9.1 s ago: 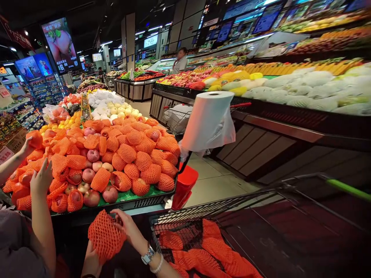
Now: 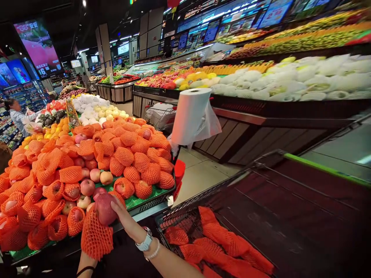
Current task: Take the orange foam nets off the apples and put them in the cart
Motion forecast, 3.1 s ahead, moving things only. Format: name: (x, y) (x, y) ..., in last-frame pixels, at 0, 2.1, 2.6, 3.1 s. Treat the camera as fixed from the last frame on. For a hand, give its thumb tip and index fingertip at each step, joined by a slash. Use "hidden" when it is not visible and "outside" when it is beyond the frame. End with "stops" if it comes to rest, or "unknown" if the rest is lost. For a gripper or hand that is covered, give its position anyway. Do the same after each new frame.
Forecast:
right hand: (110, 202)/(103, 196) (112, 234)/(108, 230) (107, 251)/(111, 235) (126, 239)/(121, 235)

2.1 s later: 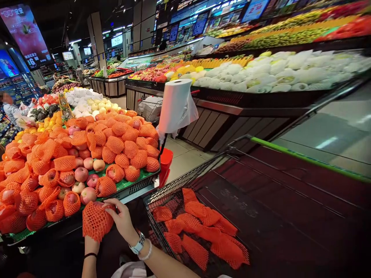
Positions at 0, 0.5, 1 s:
right hand: (104, 207)/(100, 204) (99, 221)/(104, 209) (115, 209)/(112, 208)

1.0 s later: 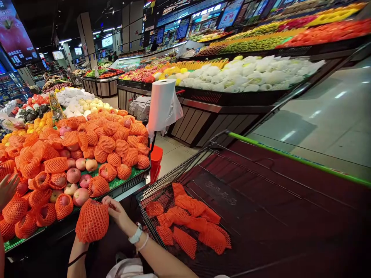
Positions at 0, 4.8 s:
orange foam net: (92, 221) (86, 201)
right hand: (107, 208)/(104, 208) (97, 179)/(89, 176)

